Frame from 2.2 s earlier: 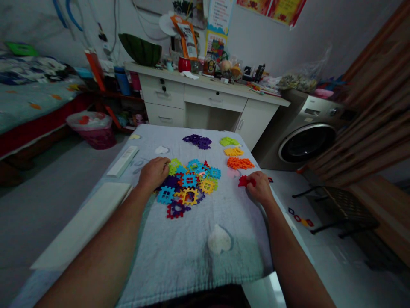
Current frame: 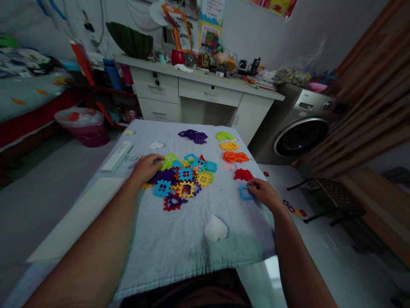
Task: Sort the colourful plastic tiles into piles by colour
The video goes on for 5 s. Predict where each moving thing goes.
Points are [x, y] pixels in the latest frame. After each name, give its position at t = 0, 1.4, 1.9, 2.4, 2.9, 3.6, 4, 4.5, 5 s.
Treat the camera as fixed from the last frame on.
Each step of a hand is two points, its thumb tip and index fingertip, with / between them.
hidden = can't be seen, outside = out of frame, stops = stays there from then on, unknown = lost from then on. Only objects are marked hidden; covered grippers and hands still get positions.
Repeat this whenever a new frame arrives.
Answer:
light blue window tile: [210, 167] [213, 167] [245, 177] [252, 187] stops
left hand: [162, 163]/[165, 160] [163, 161]/[165, 158] [161, 160]/[162, 158] [163, 161]/[164, 157] [174, 189]/[169, 163] [184, 189]/[181, 167] [179, 178]/[176, 163] [174, 177]/[172, 162] [182, 185]/[176, 165]
right hand: [250, 188]/[247, 186] [218, 168]/[213, 165] [249, 174]/[247, 170] [259, 188]/[256, 184] [231, 178]/[228, 174] [200, 169]/[198, 162] [197, 171]/[191, 160] [199, 173]/[195, 161] [195, 175]/[191, 172]

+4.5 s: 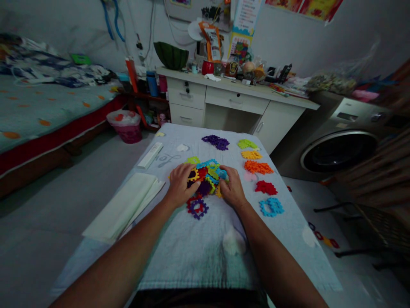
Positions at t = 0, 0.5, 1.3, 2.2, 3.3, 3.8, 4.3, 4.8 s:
lime green plastic tile: hidden hidden [225, 173] [229, 175] [225, 182] [230, 178] [226, 176] [239, 154]
left hand: [198, 181]/[197, 166] [203, 189]/[199, 169] [203, 210]/[201, 172] [204, 186]/[197, 164] [196, 176]/[194, 164] [193, 172]/[188, 164] [185, 151]/[184, 147] [194, 160]/[193, 157]
right hand: [221, 180]/[218, 168] [217, 181]/[213, 178] [232, 172]/[230, 169] [233, 177]/[232, 173] [231, 184]/[229, 180] [234, 179]/[233, 175] [231, 176]/[230, 172] [243, 156]/[245, 153]

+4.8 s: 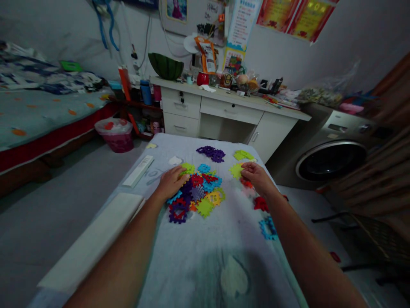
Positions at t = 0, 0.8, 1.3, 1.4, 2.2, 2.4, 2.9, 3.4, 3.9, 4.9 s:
lime green plastic tile: [236, 171] [239, 154] [239, 155] [239, 155] [239, 155] [239, 155] [239, 155] hidden hidden hidden
lime green plastic tile: [188, 169] [188, 169] [188, 169] [188, 169] [188, 169] [188, 169] [190, 173] [202, 159] [252, 146] [246, 154]
right hand: [240, 172]/[242, 167] [245, 152]/[249, 150] [249, 151]/[247, 149] [245, 151]/[242, 148] [208, 176]/[203, 169] [210, 173]/[206, 169] [195, 173]/[194, 164] [210, 159]/[209, 158] [254, 149]/[258, 148] [247, 146]/[245, 144]

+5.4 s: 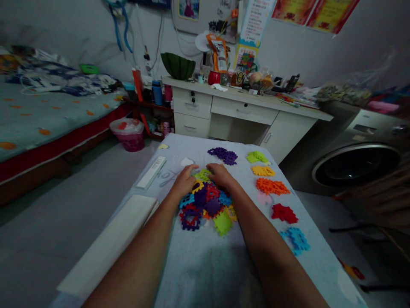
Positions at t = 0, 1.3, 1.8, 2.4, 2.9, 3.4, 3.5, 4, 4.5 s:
lime green plastic tile: [204, 175] [249, 154] [247, 155] hidden hidden hidden hidden hidden hidden
lime green window tile: hidden [200, 178] [200, 178] [200, 176] [226, 161] [255, 144] [256, 143] [250, 155] [251, 156]
left hand: [192, 179]/[199, 167] [194, 180]/[200, 173] [193, 180]/[200, 171] [189, 167]/[194, 166] [192, 169]/[196, 168] stops
right hand: [210, 176]/[205, 168] [249, 154]/[251, 150] [246, 154]/[247, 150] [206, 180]/[197, 172] [232, 161]/[230, 159] unknown

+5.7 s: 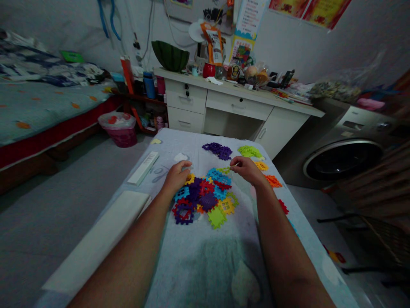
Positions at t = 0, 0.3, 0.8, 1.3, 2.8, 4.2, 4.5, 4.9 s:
lime green plastic tile: [224, 169] [233, 156] [249, 145] hidden hidden hidden hidden hidden
lime green frame tile: [233, 199] [233, 199] [233, 199] [233, 199] [232, 180] [251, 151] hidden hidden
right hand: [231, 168]/[231, 167] [239, 157]/[239, 155] [254, 147]/[251, 145] unknown

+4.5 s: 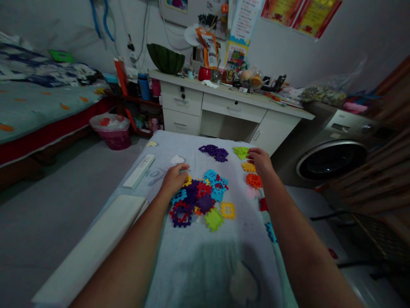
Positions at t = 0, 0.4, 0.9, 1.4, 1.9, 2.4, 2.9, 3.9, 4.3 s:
solid lime green square tile: [214, 220] [214, 220] [216, 221] [231, 162] [250, 144] [244, 152] [244, 152] hidden hidden
purple plastic tile: hidden hidden hidden hidden hidden hidden hidden [211, 164] [209, 154]
right hand: [249, 153]/[250, 152] [221, 210]/[219, 208] [219, 207]/[218, 211] [236, 163]/[239, 161] [254, 147]/[253, 145] [252, 154]/[249, 150] [220, 167]/[216, 165] [215, 171]/[214, 167] [212, 160]/[210, 156]

